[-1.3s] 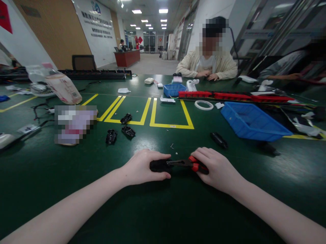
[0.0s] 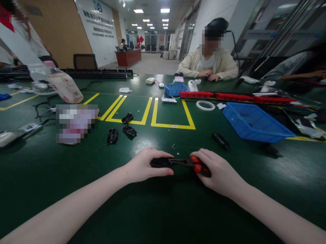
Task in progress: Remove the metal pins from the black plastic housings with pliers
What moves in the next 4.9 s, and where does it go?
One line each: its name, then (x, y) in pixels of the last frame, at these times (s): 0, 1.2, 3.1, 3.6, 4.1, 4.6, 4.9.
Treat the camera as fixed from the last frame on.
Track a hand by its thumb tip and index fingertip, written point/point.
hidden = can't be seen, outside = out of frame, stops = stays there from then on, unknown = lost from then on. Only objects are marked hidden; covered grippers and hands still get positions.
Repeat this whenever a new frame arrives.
red-handled pliers: (194, 164) (193, 166) (192, 165) (192, 164) (192, 165) (200, 159) (197, 161)

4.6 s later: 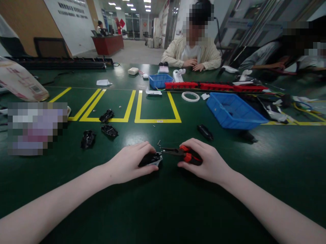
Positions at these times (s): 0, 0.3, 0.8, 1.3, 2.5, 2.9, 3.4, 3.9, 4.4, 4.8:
red-handled pliers: (185, 154) (182, 156) (179, 160) (178, 160) (177, 161) (177, 164) (180, 159) (182, 153) (177, 165) (176, 168)
black plastic housing: (151, 160) (149, 163) (149, 167) (149, 166) (149, 168) (149, 169) (152, 169) (149, 168) (146, 176) (147, 176)
left hand: (157, 167)/(156, 156) (158, 171)/(156, 161) (162, 178)/(159, 168) (161, 177)/(158, 164) (160, 178)/(160, 162) (160, 179)/(157, 172) (160, 179)/(164, 164) (151, 172)/(161, 166) (158, 194)/(151, 181) (158, 193)/(152, 178)
right hand: (181, 162)/(180, 149) (180, 164)/(179, 150) (183, 156)/(178, 153) (181, 155)/(177, 154) (181, 155)/(176, 157) (181, 159)/(176, 159) (186, 154)/(176, 153) (187, 150)/(179, 149) (181, 160)/(174, 158) (179, 161)/(174, 161)

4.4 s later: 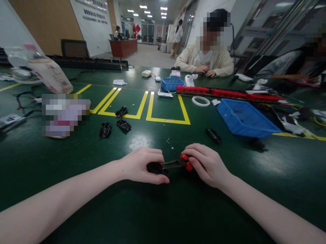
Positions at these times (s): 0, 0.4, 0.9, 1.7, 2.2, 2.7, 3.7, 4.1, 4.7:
red-handled pliers: (185, 162) (184, 164) (184, 167) (185, 161) (188, 158) (189, 159) (189, 155) stops
black plastic housing: (156, 168) (157, 168) (156, 170) (158, 161) (160, 159) (161, 164) (162, 162) stops
left hand: (168, 184)/(161, 173) (168, 183)/(162, 170) (166, 184)/(158, 174) (167, 167)/(161, 157) (167, 163)/(166, 154) (169, 181)/(177, 151) (171, 184)/(174, 148) (170, 186)/(172, 151) (170, 183)/(173, 142)
right hand: (190, 157)/(183, 155) (188, 158)/(182, 158) (180, 172)/(181, 161) (186, 163)/(185, 161) (190, 159)/(188, 155) (189, 160)/(188, 157) (189, 157)/(187, 151) (190, 157)/(188, 150) (188, 158)/(188, 155)

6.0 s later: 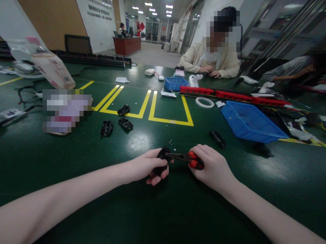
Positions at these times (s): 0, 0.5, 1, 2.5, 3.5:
red-handled pliers: (191, 159) (190, 159) (192, 159) (194, 154) (194, 148)
black plastic housing: (161, 162) (161, 162) (160, 163) (159, 149) (162, 152)
left hand: (169, 160)/(171, 161) (170, 161)/(171, 159) (169, 163)/(172, 162) (169, 162)/(167, 135) (170, 162)/(170, 145)
right hand: (192, 161)/(191, 158) (193, 161)/(190, 159) (196, 158)/(192, 153) (191, 157)/(191, 149) (193, 151)/(192, 140)

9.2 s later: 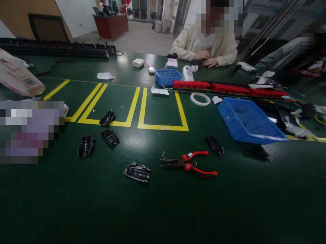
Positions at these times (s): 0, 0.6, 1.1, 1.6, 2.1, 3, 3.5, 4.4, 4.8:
red-handled pliers: (186, 163) (186, 163) (186, 163) (186, 163) (186, 163) (167, 177) (166, 180) (166, 181) (172, 173)
black plastic housing: (138, 173) (138, 173) (138, 173) (138, 173) (136, 175) (140, 177) (139, 180) (140, 180) (142, 176)

